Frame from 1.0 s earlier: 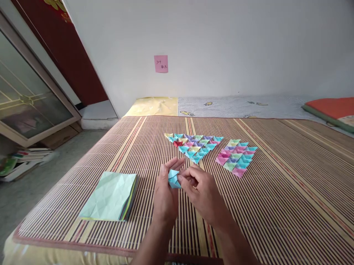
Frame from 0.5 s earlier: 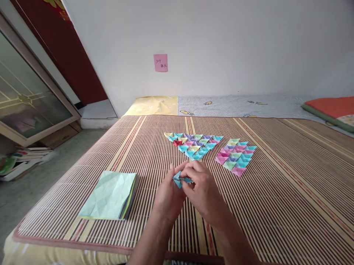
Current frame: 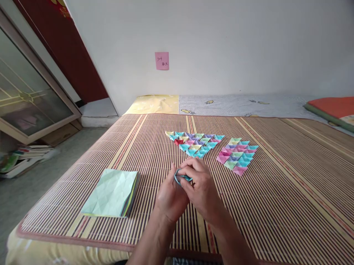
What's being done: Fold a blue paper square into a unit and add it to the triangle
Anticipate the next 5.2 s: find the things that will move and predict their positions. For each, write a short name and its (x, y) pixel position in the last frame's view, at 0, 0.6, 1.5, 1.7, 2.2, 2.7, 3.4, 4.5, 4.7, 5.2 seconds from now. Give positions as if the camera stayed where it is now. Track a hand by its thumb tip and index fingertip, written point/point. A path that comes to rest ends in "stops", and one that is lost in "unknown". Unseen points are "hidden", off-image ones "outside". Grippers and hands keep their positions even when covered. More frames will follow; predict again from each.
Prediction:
blue folded paper unit: (182, 177) (185, 181) (180, 179) (180, 179) (182, 179) (196, 170) (230, 166) (217, 161) stops
left hand: (179, 159)/(191, 164) (175, 162)/(194, 160) (168, 160)/(187, 157) (169, 161)/(187, 158) (171, 161)/(185, 159) (164, 165)/(171, 161) (172, 168)/(176, 161) (170, 167)/(174, 164) stops
right hand: (183, 173)/(178, 178) (187, 179)/(182, 179) (193, 176)/(184, 175) (191, 175)/(184, 178) (193, 172)/(191, 178) (207, 168)/(204, 170) (241, 167)/(238, 168) (228, 161)/(224, 163) (226, 158)/(223, 161) (226, 158)/(224, 161)

